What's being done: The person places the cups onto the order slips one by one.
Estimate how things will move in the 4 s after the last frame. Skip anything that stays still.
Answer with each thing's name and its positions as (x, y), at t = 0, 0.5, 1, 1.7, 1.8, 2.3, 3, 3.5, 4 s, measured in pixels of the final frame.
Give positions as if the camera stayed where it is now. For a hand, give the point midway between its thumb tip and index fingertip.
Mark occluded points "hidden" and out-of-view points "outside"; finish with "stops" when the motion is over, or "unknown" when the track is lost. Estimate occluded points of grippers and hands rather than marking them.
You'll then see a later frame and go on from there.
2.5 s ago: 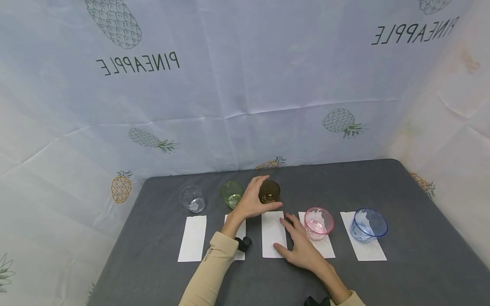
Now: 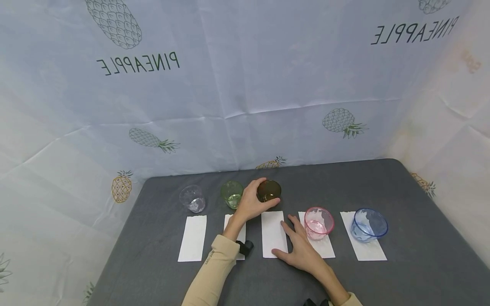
amber glass cup: (269, 192) (270, 193) (270, 193) (274, 199) (275, 201) (275, 208) (274, 215) (273, 220) (273, 221)
left hand: (272, 190) (274, 190) (274, 191) (278, 199) (279, 201) (280, 208) (280, 216) (280, 220) (280, 221)

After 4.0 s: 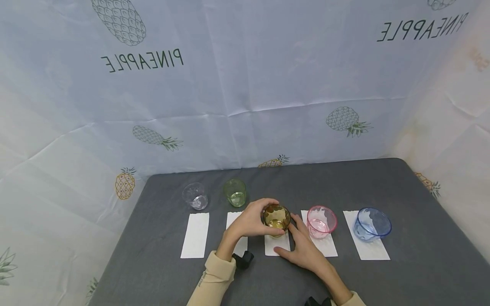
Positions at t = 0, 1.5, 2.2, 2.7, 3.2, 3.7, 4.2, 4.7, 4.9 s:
left hand: (282, 219) (281, 222) (281, 222) (273, 210) (250, 193) (238, 187) (233, 186) stops
right hand: (277, 239) (279, 238) (280, 233) (280, 226) (270, 228) (259, 235) (247, 239) (236, 241) (235, 239)

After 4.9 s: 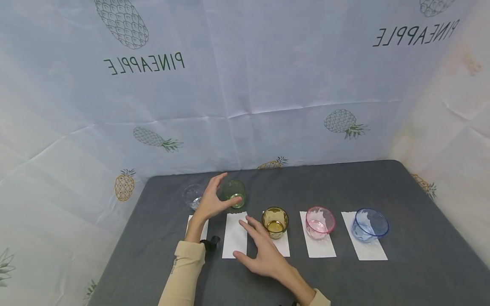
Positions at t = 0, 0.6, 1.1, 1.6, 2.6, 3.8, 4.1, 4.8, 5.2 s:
green glass cup: (234, 194) (234, 194) (234, 194) (234, 194) (234, 194) (233, 195) (232, 197) (231, 205) (231, 211)
left hand: (232, 187) (232, 189) (232, 190) (232, 191) (234, 191) (233, 191) (232, 195) (230, 203) (231, 210)

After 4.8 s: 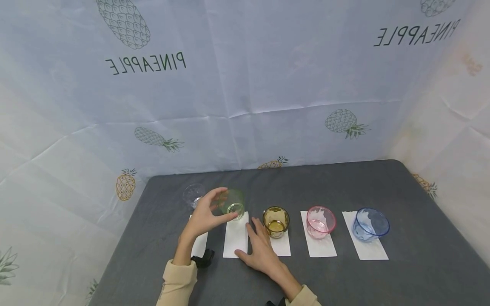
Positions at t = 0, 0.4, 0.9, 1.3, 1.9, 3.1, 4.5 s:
green glass cup: (232, 205) (232, 211) (233, 218) (234, 222) stops
left hand: (231, 203) (232, 209) (234, 216) (235, 221) (234, 222) (234, 225) (230, 221)

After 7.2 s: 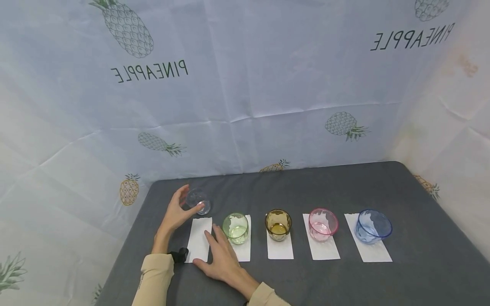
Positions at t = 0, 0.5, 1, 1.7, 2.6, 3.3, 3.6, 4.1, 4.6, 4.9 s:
clear glass cup: (198, 201) (198, 201) (197, 202) (197, 202) hidden (195, 205) (195, 209) (194, 214) (193, 221) (193, 226)

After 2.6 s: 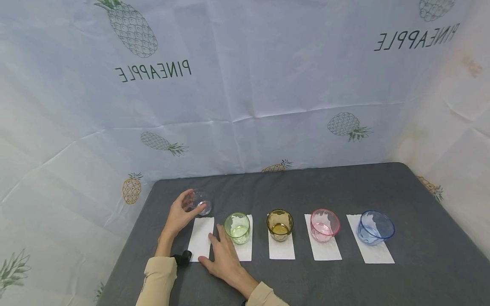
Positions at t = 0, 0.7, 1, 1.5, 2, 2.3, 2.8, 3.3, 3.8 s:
clear glass cup: hidden (197, 204) (197, 208) (196, 213) (195, 220) (195, 225) stops

